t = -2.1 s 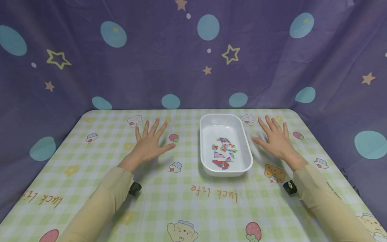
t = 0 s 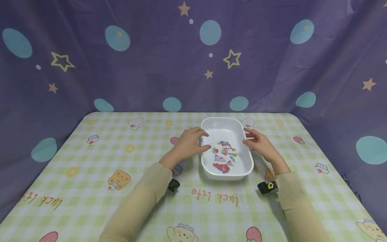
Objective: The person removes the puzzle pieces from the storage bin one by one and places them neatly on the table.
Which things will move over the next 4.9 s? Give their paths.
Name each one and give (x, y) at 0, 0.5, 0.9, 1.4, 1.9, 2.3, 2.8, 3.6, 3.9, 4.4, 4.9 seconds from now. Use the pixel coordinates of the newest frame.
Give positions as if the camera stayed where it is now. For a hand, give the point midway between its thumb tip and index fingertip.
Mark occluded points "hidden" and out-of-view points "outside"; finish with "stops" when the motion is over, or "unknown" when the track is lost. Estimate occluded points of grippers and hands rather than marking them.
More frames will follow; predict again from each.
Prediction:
large red puzzle piece: (222, 168) (222, 168) (222, 168) (223, 169) (224, 169) (227, 162) (225, 151) (209, 135) (202, 131) (195, 127) (192, 126)
left hand: (205, 142) (217, 157) (218, 168) (217, 170) (217, 169) (222, 163) (221, 153) (206, 135) (199, 131) (192, 127) (189, 127)

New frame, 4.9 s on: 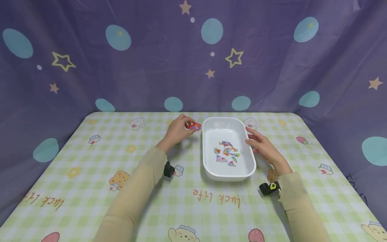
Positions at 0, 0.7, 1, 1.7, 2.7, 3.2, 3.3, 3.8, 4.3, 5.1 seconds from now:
large red puzzle piece: (193, 126) (189, 129) (189, 132) stops
left hand: (191, 127) (187, 130) (186, 132) (185, 132) (188, 126) (206, 128) (210, 129) (220, 137) (221, 142) (220, 148)

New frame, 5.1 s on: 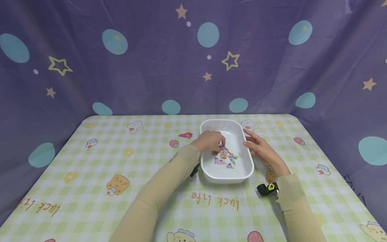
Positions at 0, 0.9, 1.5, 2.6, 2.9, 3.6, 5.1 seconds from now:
purple multicolored puzzle piece: (223, 147) (221, 148) (223, 145) (205, 126) (194, 125) (180, 131) (172, 133)
left hand: (218, 150) (215, 150) (216, 147) (199, 127) (189, 126) (175, 132) (168, 133)

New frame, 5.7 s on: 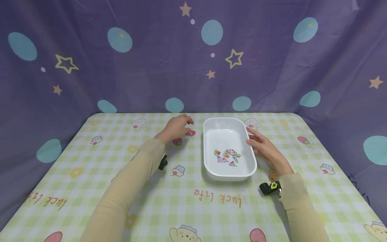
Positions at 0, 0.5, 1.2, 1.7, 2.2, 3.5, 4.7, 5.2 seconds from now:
small orange and green puzzle piece: (218, 153) (218, 153) (218, 153) (219, 153) (220, 153) (203, 131) (168, 125) (160, 127)
left hand: (188, 127) (204, 130) (217, 152) (214, 155) (213, 153) (202, 132) (166, 127) (159, 129)

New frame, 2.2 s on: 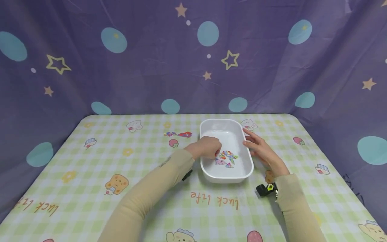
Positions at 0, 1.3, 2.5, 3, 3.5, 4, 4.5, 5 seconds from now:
small orange and green puzzle piece: (217, 155) (200, 132) (164, 126) (156, 129) (159, 132) stops
left hand: (210, 155) (198, 134) (162, 129) (155, 131) (157, 134) (157, 135) (158, 133) (174, 131)

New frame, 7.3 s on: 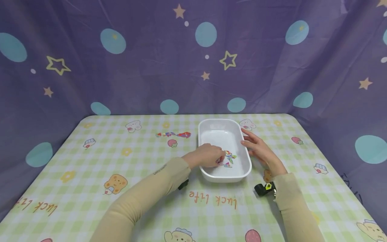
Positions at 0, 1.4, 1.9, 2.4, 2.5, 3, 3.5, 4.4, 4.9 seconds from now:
pink and lilac puzzle piece: (220, 161) (217, 150) (211, 142) (198, 133) (195, 132) (180, 130) (164, 130) (149, 135) (148, 134)
left hand: (214, 164) (214, 153) (206, 142) (195, 134) (192, 132) (178, 132) (161, 131) (147, 135) (145, 135)

